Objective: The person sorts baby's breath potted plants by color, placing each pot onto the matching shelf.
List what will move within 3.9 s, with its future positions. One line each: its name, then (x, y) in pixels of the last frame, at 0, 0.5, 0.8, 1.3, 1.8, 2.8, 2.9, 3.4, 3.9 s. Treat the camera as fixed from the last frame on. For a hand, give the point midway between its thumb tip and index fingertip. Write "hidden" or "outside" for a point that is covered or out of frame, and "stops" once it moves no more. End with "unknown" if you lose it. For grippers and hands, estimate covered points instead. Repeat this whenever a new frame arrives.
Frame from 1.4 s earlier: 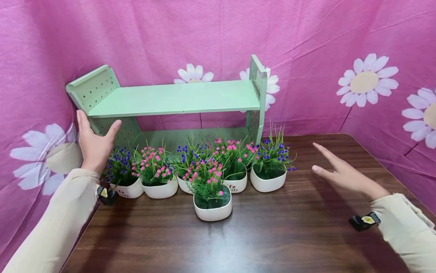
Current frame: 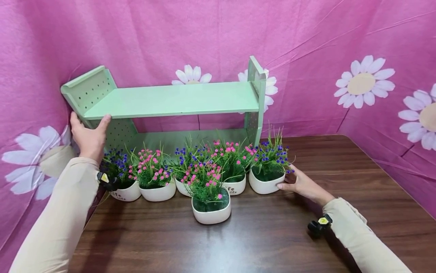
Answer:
blue baby's breath in white pot: (268, 169) (268, 169) (270, 171) (279, 168) (287, 149) (253, 111) (244, 105) (197, 78) (175, 75)
right hand: (285, 174) (283, 174) (288, 176) (297, 175) (300, 157) (264, 122) (255, 117) (213, 85) (190, 78)

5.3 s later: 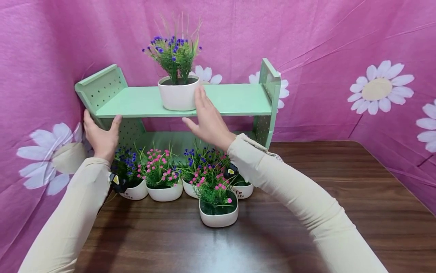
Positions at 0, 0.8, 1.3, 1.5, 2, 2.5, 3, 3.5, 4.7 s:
blue baby's breath in white pot: (178, 77) (157, 74) stops
pink baby's breath in white lettered pot: (243, 186) (243, 186) (243, 186) (243, 186) (243, 186) (243, 186) (243, 186) (243, 186) (245, 175)
right hand: (192, 100) (170, 101) (171, 101) (175, 98) (200, 98) (244, 127) (275, 155) (276, 180) (252, 182)

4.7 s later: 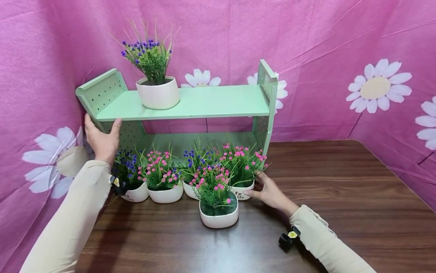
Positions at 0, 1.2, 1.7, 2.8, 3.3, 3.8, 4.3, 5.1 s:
pink baby's breath in white lettered pot: (242, 176) (254, 165) (248, 154) (242, 149) (240, 148) (239, 145) (238, 146) (237, 141)
right hand: (252, 183) (268, 173) (260, 162) (255, 158) (251, 158) (247, 157) (247, 160) (236, 166)

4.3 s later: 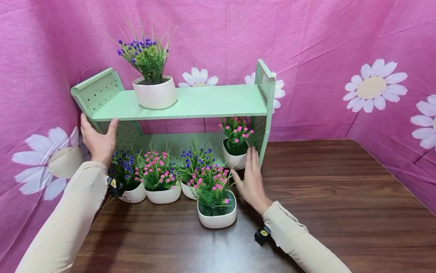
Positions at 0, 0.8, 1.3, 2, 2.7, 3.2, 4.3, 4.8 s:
pink baby's breath in white pot: (216, 201) (216, 201) (216, 201) (216, 201) (216, 201) (216, 201) (252, 190) (265, 182)
right hand: (245, 160) (234, 166) (233, 159) (233, 159) (236, 184) (233, 203) (271, 196) (284, 189)

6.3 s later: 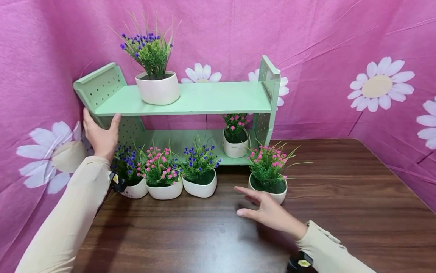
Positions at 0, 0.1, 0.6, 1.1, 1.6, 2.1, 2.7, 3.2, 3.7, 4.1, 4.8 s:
blue baby's breath in white pot: (200, 172) (200, 172) (200, 172) (200, 172) (200, 173) (207, 175) (212, 163) (217, 139) (221, 92) (209, 74) (202, 74)
right hand: (241, 202) (235, 199) (216, 183) (211, 178) (211, 179) (219, 179) (222, 175) (233, 147) (240, 101) (226, 80) (220, 78)

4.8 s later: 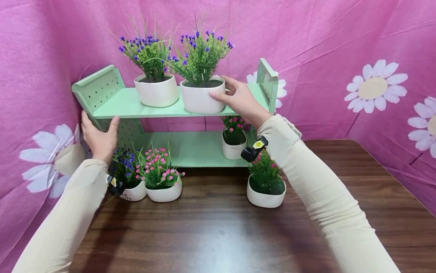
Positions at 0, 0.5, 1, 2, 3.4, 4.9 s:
blue baby's breath in white pot: (202, 78) (200, 76) (195, 75) (190, 73) stops
right hand: (219, 81) (219, 81) (214, 84) (208, 83) (213, 93) (312, 167)

